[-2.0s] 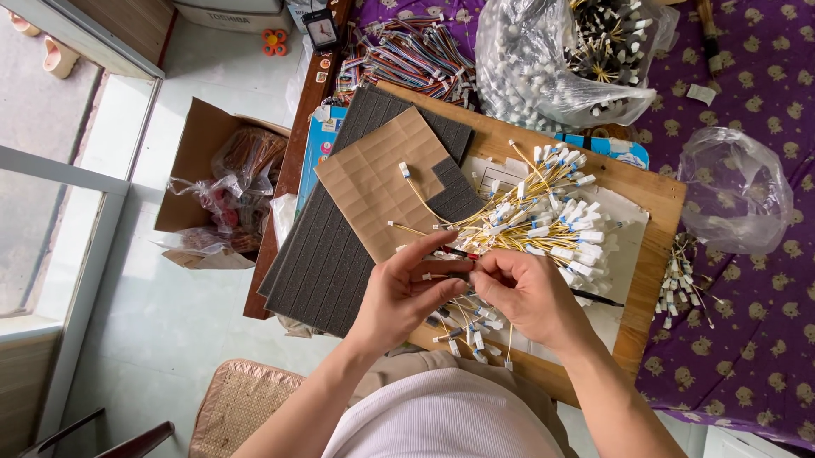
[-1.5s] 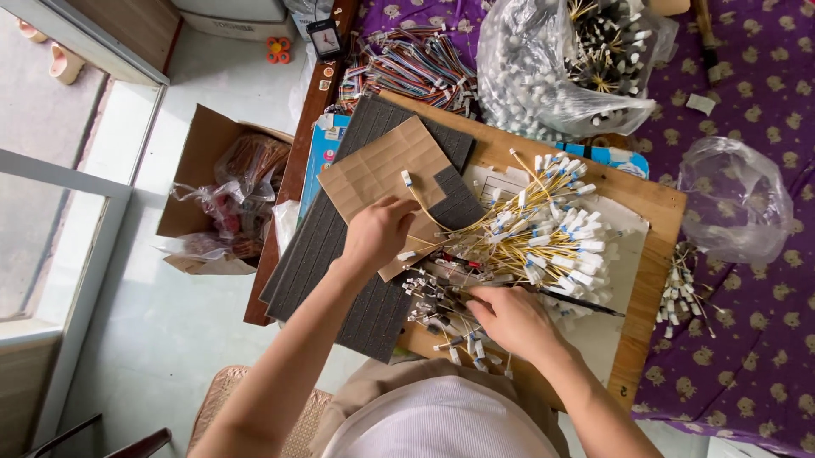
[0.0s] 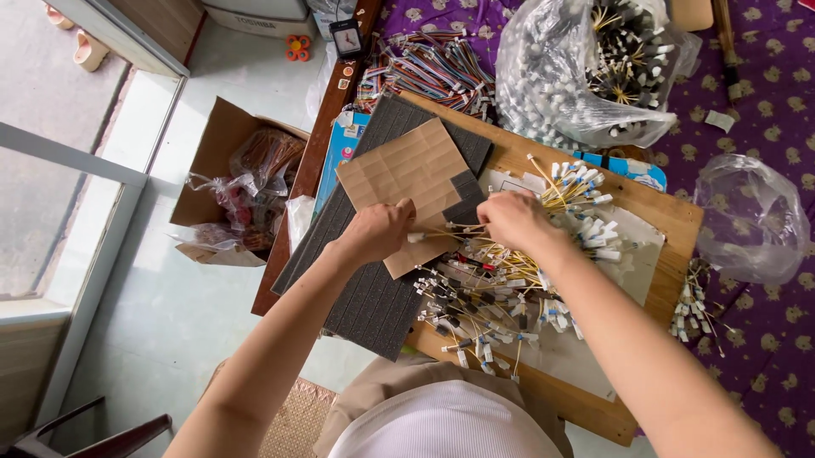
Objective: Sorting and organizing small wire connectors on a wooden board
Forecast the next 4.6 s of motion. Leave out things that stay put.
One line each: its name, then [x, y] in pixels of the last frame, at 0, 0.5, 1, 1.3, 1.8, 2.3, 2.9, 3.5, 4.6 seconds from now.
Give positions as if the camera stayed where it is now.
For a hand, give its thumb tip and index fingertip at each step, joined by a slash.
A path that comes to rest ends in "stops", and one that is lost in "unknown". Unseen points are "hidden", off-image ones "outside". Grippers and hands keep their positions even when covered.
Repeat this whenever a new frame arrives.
small bunch of yellow connector wires: [481, 229] [547, 155] [530, 213] [578, 260] [588, 284] [622, 279] [544, 306] [513, 282] [515, 271]
yellow connector wire: hidden hidden hidden hidden hidden [596, 236] [495, 255] [477, 271] [479, 267]
dark gray foam square: hidden hidden hidden hidden hidden [441, 223] [430, 204] [445, 276] [467, 271]
left hand: [403, 234]/[403, 224] [408, 187]/[411, 194] [482, 185]/[482, 191] [484, 200]/[495, 223] [444, 211]/[445, 211] [446, 227]/[438, 211] [450, 211]/[424, 198] [433, 283]/[411, 236] [472, 271]/[435, 235]
right hand: [492, 225]/[486, 233] [539, 157]/[525, 141] [496, 202]/[477, 201] [568, 209]/[541, 209] [569, 237]/[549, 237] [608, 242]/[589, 224] [518, 264]/[506, 259] [476, 284]/[478, 273] [486, 278]/[478, 274]

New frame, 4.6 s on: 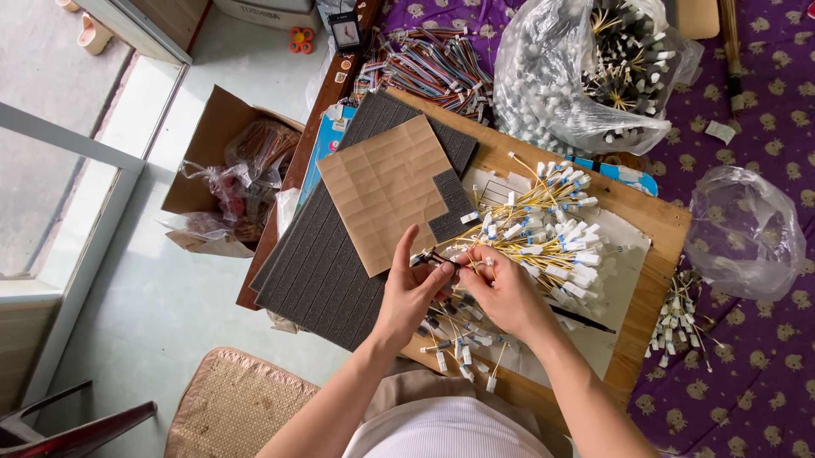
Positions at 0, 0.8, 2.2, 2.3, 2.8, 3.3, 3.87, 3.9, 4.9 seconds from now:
small bunch of yellow connector wires: [490, 270] [518, 287] [527, 300] [522, 299] [479, 275] [484, 274] [489, 279] stops
yellow connector wire: [456, 263] [465, 280] [452, 293] [443, 296] hidden hidden hidden hidden hidden
dark gray foam square: [443, 267] [463, 286] [448, 293] [443, 297] hidden hidden hidden hidden hidden
left hand: [448, 267]/[416, 230] [457, 290]/[463, 276] [430, 295]/[430, 283] [433, 298]/[436, 289] [427, 240]/[425, 246] [433, 223]/[427, 212] [434, 203]/[435, 207] [425, 201]/[426, 197] [445, 269]/[415, 232]
right hand: [460, 275]/[454, 271] [463, 282]/[467, 279] [500, 281]/[493, 282] [499, 281]/[492, 284] [449, 264]/[447, 261] [457, 275]/[460, 269] [465, 276]/[458, 268] [465, 275]/[458, 267] [458, 273]/[452, 269]

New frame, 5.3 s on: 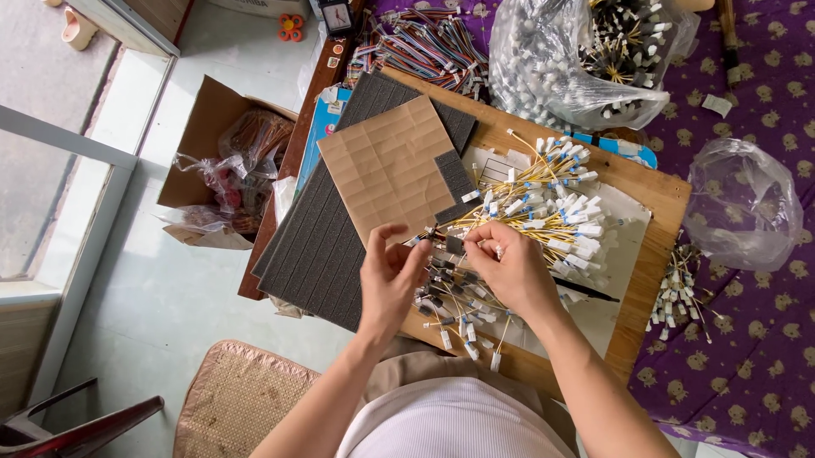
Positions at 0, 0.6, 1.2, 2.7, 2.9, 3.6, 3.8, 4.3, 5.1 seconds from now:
small bunch of yellow connector wires: [497, 252] [515, 267] [519, 270] hidden hidden hidden hidden hidden hidden
yellow connector wire: [452, 243] [456, 258] [457, 269] hidden hidden hidden hidden hidden hidden
dark gray foam square: [455, 244] [456, 259] [459, 269] hidden hidden hidden hidden hidden hidden
dark gray foam square: hidden [449, 215] [449, 215] [449, 215] [449, 215] [449, 214] [449, 214] [418, 225] [447, 251]
left hand: [426, 245]/[408, 227] [459, 270]/[454, 240] [468, 282]/[460, 218] [431, 227]/[427, 237] [432, 207]/[429, 209] [455, 204]/[449, 212] [456, 204]/[448, 217] [411, 227]/[403, 195] [451, 250]/[427, 203]
right hand: [468, 247]/[465, 244] [469, 262]/[465, 259] [472, 265]/[473, 269] [464, 244]/[459, 237] [467, 248]/[463, 240] stops

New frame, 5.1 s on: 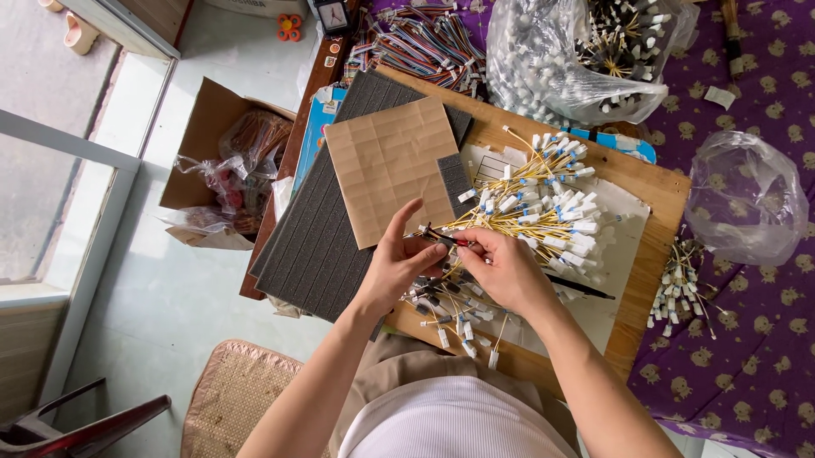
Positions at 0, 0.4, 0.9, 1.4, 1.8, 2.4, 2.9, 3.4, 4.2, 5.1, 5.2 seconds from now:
yellow connector wire: [455, 244] [449, 240] [451, 252] [451, 258] [441, 266] hidden hidden hidden hidden hidden hidden
yellow connector wire: hidden hidden hidden hidden hidden [443, 235] [448, 242] stops
dark gray foam square: [450, 164] [450, 164] [450, 164] [450, 164] [450, 164] [450, 164] [450, 164] [444, 146] [443, 239] [442, 244] [443, 236]
left hand: [445, 249]/[421, 202] [426, 240]/[425, 253] [454, 268]/[450, 225] [437, 260]/[435, 207] [447, 279]/[436, 250] [425, 226]/[424, 228] [440, 180]/[436, 156] [459, 167]/[439, 149] [444, 245]/[440, 249] [456, 267]/[454, 237] [452, 257]/[446, 228]
right hand: [464, 250]/[453, 237] [459, 243]/[457, 243] [464, 255]/[459, 254] [463, 268]/[460, 271] [498, 228]/[484, 219] [438, 244]/[442, 206] [454, 250]/[452, 236] [457, 247]/[456, 240] [460, 246]/[454, 240] [463, 256]/[461, 256] [465, 252]/[461, 254]

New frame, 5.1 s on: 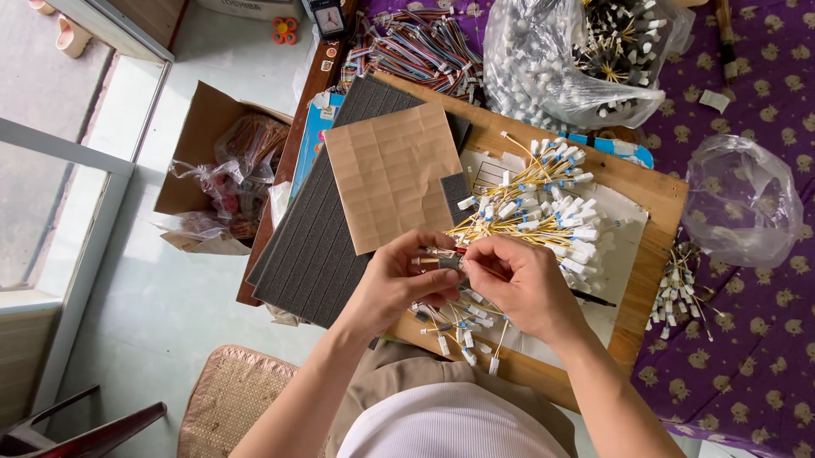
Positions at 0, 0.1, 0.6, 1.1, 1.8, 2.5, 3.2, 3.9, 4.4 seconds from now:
yellow connector wire: [450, 262] [450, 257] [452, 265] [462, 281] hidden hidden hidden hidden hidden
yellow connector wire: hidden hidden hidden hidden [521, 171] [490, 235] [448, 249] stops
dark gray foam square: [448, 263] [450, 256] [454, 264] [464, 277] hidden hidden hidden hidden hidden
dark gray foam square: [453, 183] [453, 183] [453, 183] [453, 183] [453, 183] [449, 192] [430, 257] [440, 258] [443, 249]
left hand: [458, 278]/[455, 246] [454, 268]/[447, 238] [453, 286]/[449, 221] [456, 285]/[449, 267] [417, 213]/[422, 210] [448, 202]/[439, 178] [427, 266]/[414, 230] [444, 253]/[422, 244] [402, 228]/[442, 255]
right hand: [466, 267]/[463, 267] [467, 264]/[463, 266] [469, 268]/[466, 275] [478, 289]/[469, 289] [542, 171]/[543, 160] [475, 239]/[469, 197] [457, 254]/[449, 249] [461, 259]/[456, 250] [457, 265]/[458, 270]

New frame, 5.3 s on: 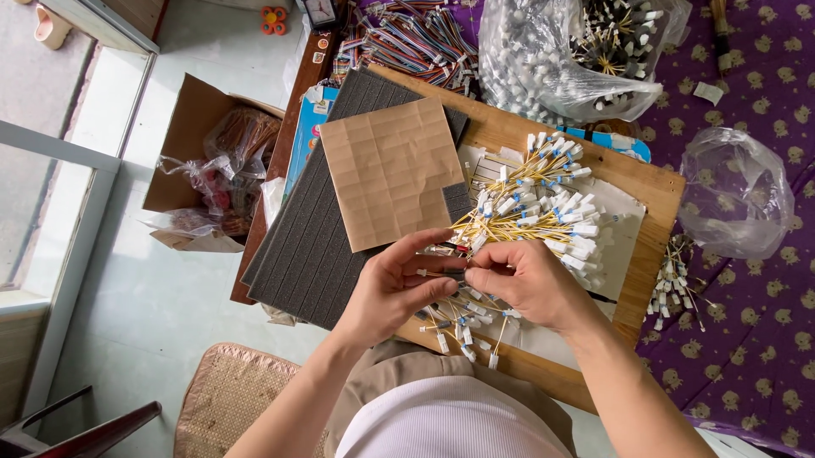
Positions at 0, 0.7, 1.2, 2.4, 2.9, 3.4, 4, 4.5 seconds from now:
large bundle of yellow connector wires: [545, 165] [542, 155] [540, 176] [570, 284] [575, 310] [570, 312] [507, 268] [512, 264]
left hand: [459, 288]/[451, 229] [450, 291]/[458, 277] [435, 274]/[443, 263] [479, 244]/[474, 216] [461, 251]/[463, 250] [460, 277]/[460, 270] [441, 197]/[436, 181] [451, 211]/[445, 191]
right hand: [467, 277]/[472, 290] [543, 167]/[525, 160] [570, 169]/[530, 172] [545, 268]/[517, 257] [541, 268]/[505, 262] [524, 265]/[499, 242] [462, 258]/[465, 247] [461, 256]/[466, 243]

